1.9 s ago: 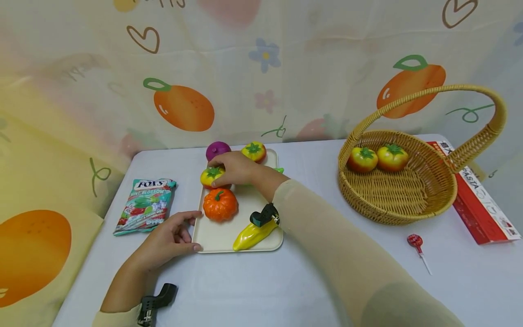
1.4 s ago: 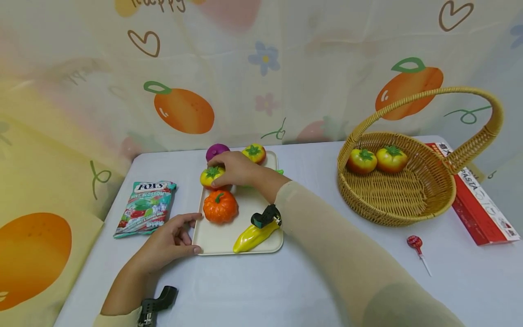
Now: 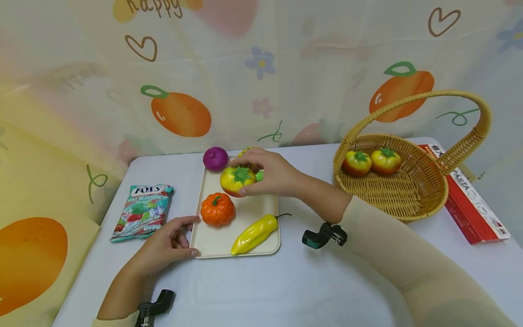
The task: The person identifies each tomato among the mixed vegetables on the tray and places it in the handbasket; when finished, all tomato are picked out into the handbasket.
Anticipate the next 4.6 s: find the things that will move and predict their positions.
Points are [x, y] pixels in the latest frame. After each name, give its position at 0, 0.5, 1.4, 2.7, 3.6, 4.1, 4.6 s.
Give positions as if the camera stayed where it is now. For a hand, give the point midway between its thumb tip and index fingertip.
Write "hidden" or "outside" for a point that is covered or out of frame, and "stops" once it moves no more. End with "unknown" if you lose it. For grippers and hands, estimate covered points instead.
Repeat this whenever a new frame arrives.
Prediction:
yellow-red tomato: [238, 180] [260, 180] [307, 191] [367, 179] [361, 188] stops
right hand: [230, 179] [251, 178] [296, 190] [355, 175] [350, 187] [350, 191] [350, 192]

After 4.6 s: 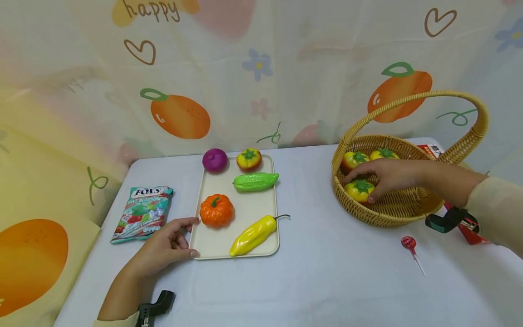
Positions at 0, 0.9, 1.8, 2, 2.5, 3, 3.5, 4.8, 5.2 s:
right hand: [348, 192] [357, 183] [325, 201] [317, 201] [295, 189] [282, 178] [269, 169] [251, 148] [247, 152]

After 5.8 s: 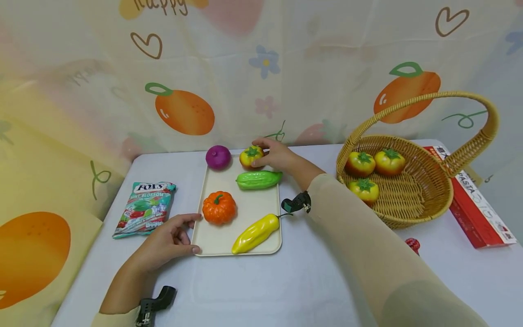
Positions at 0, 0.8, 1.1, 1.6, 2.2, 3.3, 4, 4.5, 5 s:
yellow-red tomato: [252, 158] [249, 158] [249, 157] [252, 154] [253, 152] [266, 160] [284, 176] [305, 185] [339, 192]
right hand: [247, 153] [244, 152] [244, 153] [247, 149] [249, 147] [263, 155] [279, 171] [299, 180] [333, 187]

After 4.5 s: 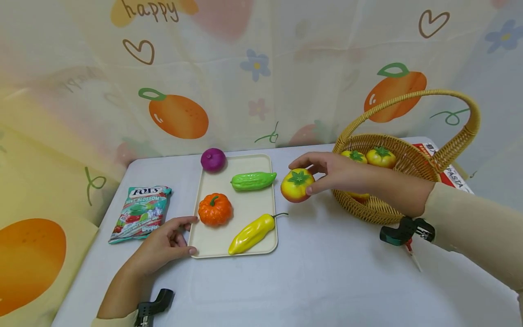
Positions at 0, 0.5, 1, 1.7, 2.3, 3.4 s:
yellow-red tomato: [297, 184] [331, 190] [361, 183] [381, 168] [387, 182] [391, 196]
right hand: [293, 180] [326, 186] [356, 179] [376, 164] [380, 177] [383, 191]

